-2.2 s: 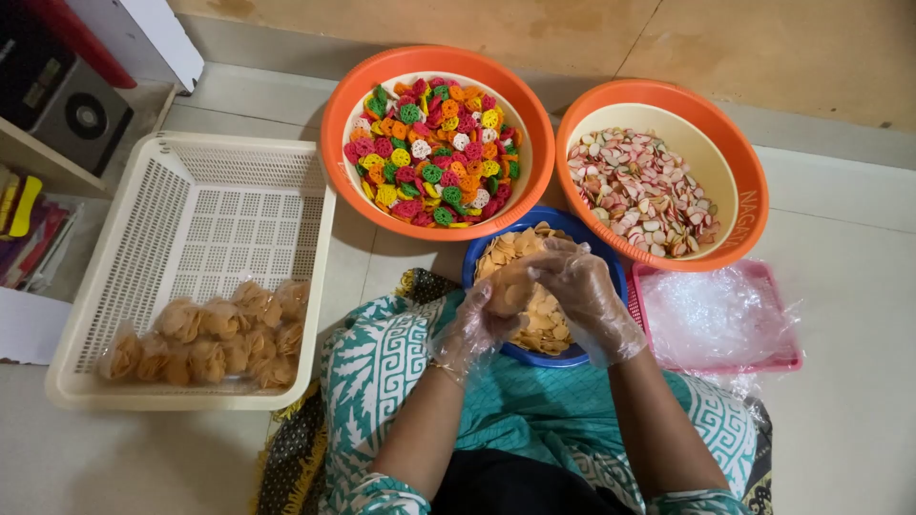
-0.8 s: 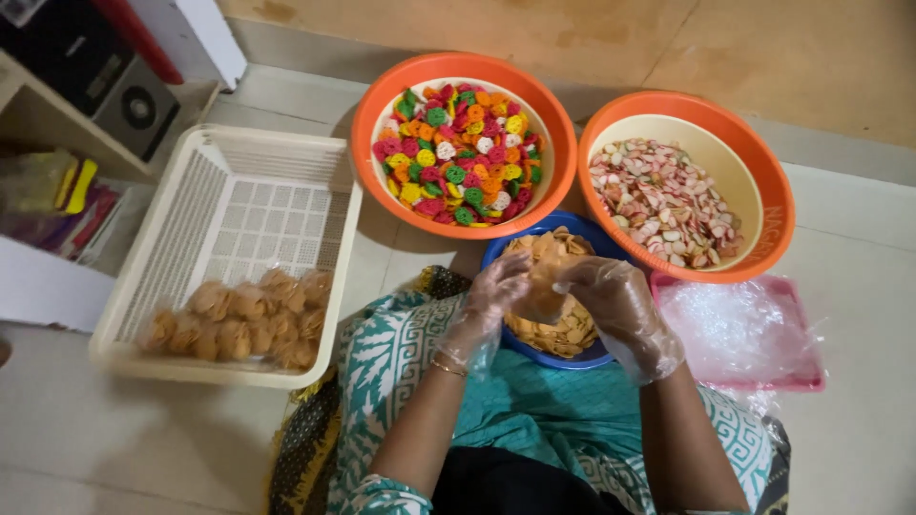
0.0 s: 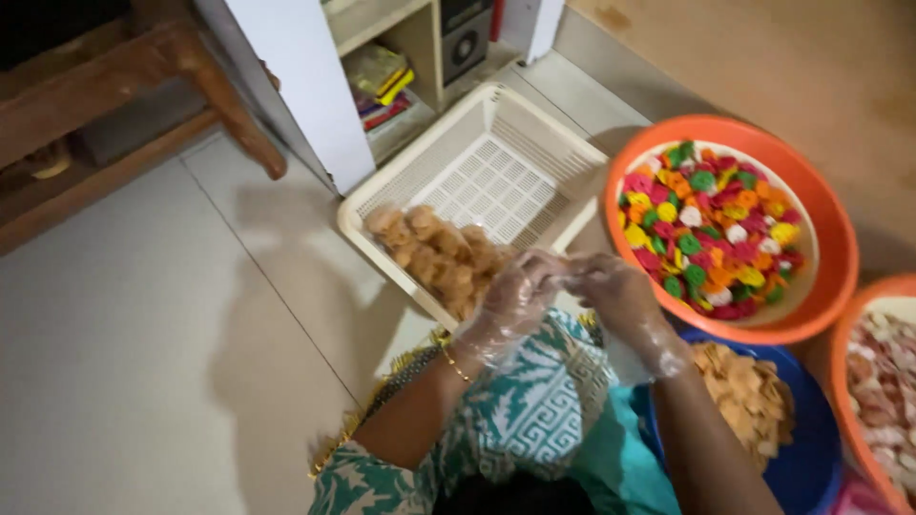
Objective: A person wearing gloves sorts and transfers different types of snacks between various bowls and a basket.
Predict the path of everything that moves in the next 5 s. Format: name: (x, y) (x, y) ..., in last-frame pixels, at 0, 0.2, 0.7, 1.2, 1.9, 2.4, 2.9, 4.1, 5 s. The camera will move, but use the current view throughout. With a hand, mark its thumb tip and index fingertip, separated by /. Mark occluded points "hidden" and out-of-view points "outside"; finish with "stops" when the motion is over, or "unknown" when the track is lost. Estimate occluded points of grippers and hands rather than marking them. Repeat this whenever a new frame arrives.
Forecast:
clear plastic bag of tan chips: (563, 272) (485, 221) (413, 202) (402, 213) (417, 208) stops
clear plastic snack bag: hidden hidden hidden hidden hidden hidden outside (820, 447) (800, 431)
left hand: (559, 277)/(562, 278) (482, 226)/(482, 223) (392, 236)/(389, 223) (420, 237)/(413, 213) (497, 257)/(495, 205) (854, 506)/(881, 491) outside/(865, 484) (793, 414)/(768, 391) (761, 363)/(762, 362)
right hand: (560, 279)/(568, 268) (493, 227)/(500, 222) (426, 187)/(425, 184) (413, 235)/(412, 222) (516, 260)/(513, 234) (884, 488)/(890, 466) outside outside/(890, 474) (871, 477)/(859, 476)

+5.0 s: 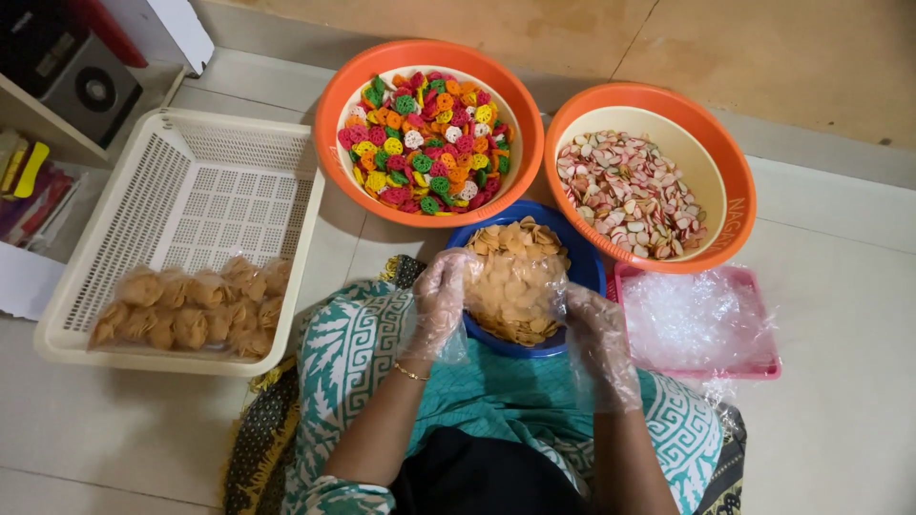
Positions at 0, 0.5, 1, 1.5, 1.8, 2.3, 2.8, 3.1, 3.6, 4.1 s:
clear plastic snack bag: (512, 286) (518, 289) (520, 291) (514, 285) (513, 288) (525, 283) (532, 291) (519, 288) (514, 283) (522, 282)
left hand: (466, 250)/(472, 247) (475, 253)/(488, 256) (468, 262)/(482, 264) (448, 250)/(467, 255) (464, 256)/(480, 253) (450, 241)/(450, 247) (540, 293)/(533, 275) (512, 276)/(510, 269) (512, 270)/(508, 268) (518, 266)/(517, 262)
right hand: (559, 290)/(552, 295) (554, 307)/(558, 306) (570, 311)/(562, 308) (582, 294)/(581, 280) (550, 300)/(552, 289) (588, 297)/(598, 297) (532, 292)/(540, 290) (531, 277)/(534, 274) (480, 334)/(517, 312) (491, 332)/(507, 316)

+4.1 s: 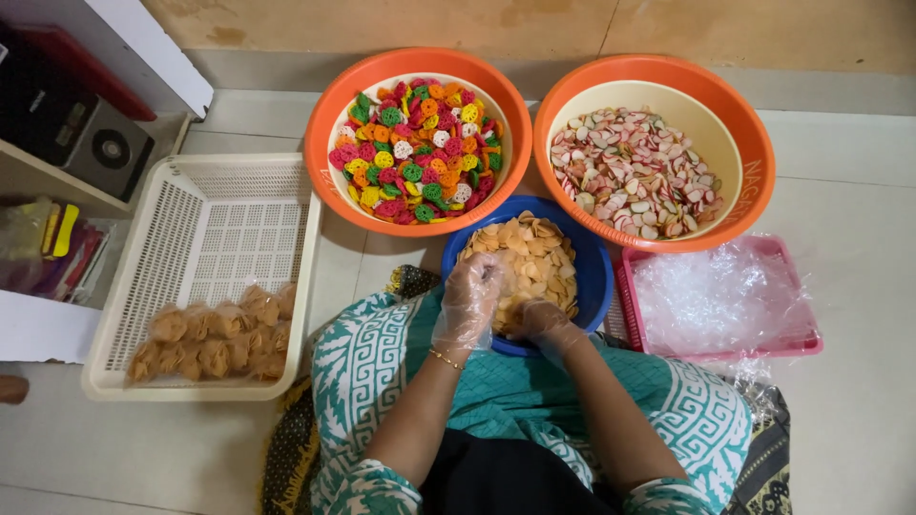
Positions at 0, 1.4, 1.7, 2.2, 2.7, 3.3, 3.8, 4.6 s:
clear plastic snack bag: (511, 283) (527, 287) (531, 286) (530, 284) (526, 289) (508, 283) (512, 282) (489, 290)
left hand: (505, 267)/(504, 263) (526, 269)/(523, 268) (523, 277)/(523, 276) (521, 274)/(522, 273) (520, 270)/(516, 274) (477, 263)/(481, 264) (491, 297)/(489, 274) (469, 254)/(493, 264)
right hand: (499, 333)/(516, 315) (520, 284)/(534, 289) (531, 289)/(536, 275) (539, 284)/(534, 267) (516, 313)/(515, 290) (518, 300)/(523, 280) (535, 268)/(523, 252) (473, 296)/(488, 275)

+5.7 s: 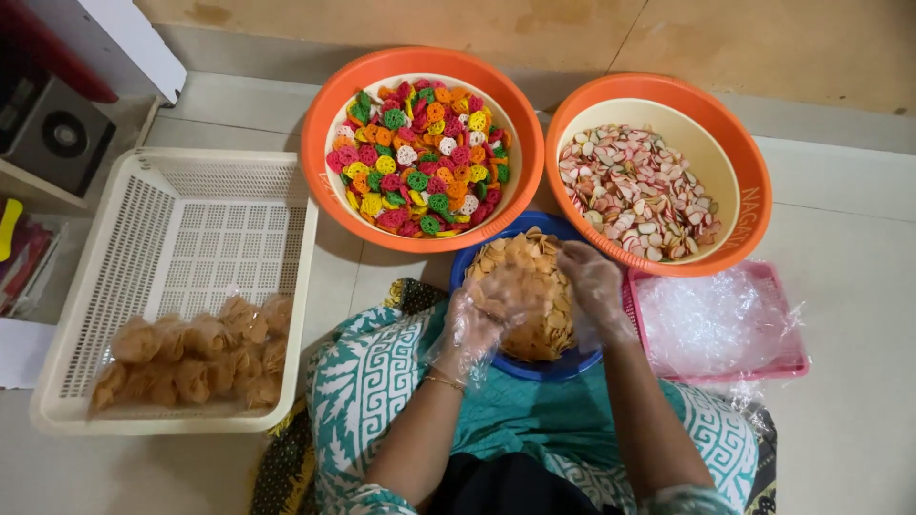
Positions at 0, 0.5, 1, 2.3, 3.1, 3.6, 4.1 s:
clear plastic snack bag: (512, 292) (491, 292) (498, 295) (512, 297) (509, 292) (497, 291) (499, 288)
left hand: (473, 270)/(499, 268) (459, 273)/(492, 269) (458, 271)/(479, 280) (480, 278)/(497, 283) (478, 279)/(493, 285) stops
right hand: (551, 264)/(561, 248) (497, 308)/(495, 283) (538, 314)/(539, 308) (552, 283)/(545, 268) (556, 261)/(555, 251) (525, 317)/(546, 308) (515, 345)/(524, 331)

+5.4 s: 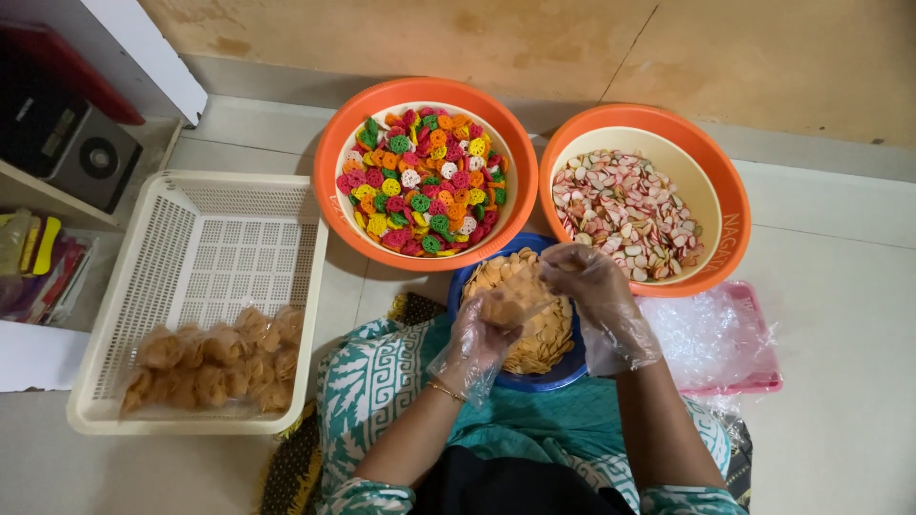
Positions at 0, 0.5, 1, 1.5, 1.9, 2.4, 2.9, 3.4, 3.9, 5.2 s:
clear plastic snack bag: (512, 302) (516, 299) (517, 299) (516, 296) (513, 294) (499, 300) (496, 288) (496, 290) (499, 291) (513, 292)
handful of tan chips: hidden hidden hidden hidden hidden hidden hidden (537, 308) (585, 265) (543, 268)
left hand: (483, 290)/(501, 292) (485, 288)/(497, 293) (487, 287)/(501, 291) (488, 285)/(506, 288) (488, 281)/(501, 288) (469, 275)/(486, 283) (469, 269)/(485, 278) (469, 274)/(482, 279) (474, 279)/(487, 283) (488, 281)/(502, 282)
right hand: (536, 271)/(545, 261) (546, 267)/(541, 259) (550, 273)/(537, 263) (558, 275)/(523, 245) (569, 244)/(563, 234) (499, 325)/(511, 325) (510, 336)/(519, 334) (531, 323)/(533, 299) (573, 270)/(577, 255) (530, 278)/(522, 269)

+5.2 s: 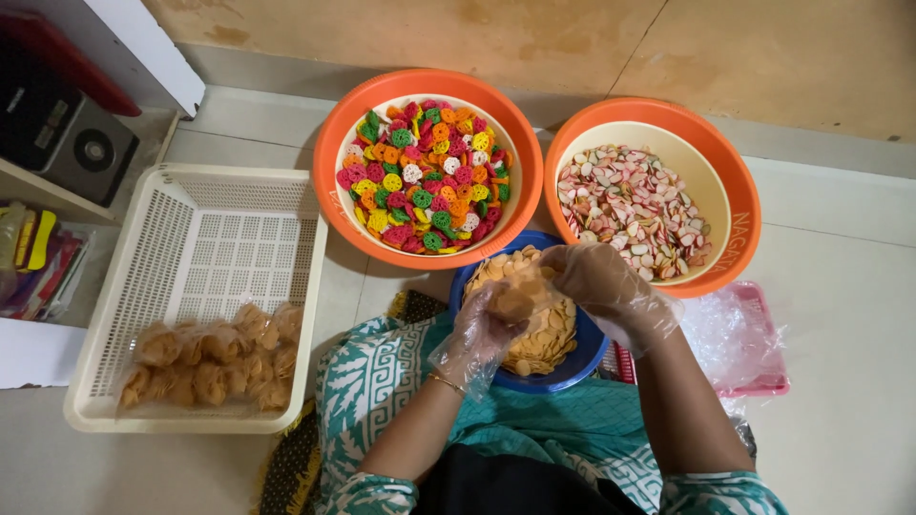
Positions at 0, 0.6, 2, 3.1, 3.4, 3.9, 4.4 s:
clear plastic snack bag: (518, 296) (519, 295) (502, 287) (500, 283) (503, 286) (510, 290) (513, 290)
handful of tan chips: hidden hidden hidden hidden (564, 296) (562, 255) (547, 271)
left hand: (492, 283)/(506, 284) (492, 282)/(508, 282) (478, 283)/(498, 274) (472, 276)/(496, 271) (474, 277)/(502, 267) (484, 284)/(501, 278) (482, 283)/(509, 275)
right hand: (536, 283)/(528, 273) (539, 285)/(535, 266) (512, 326)/(524, 313) (520, 341)/(533, 341) (539, 309)/(551, 322) (541, 280)/(550, 254) (544, 283)/(536, 271)

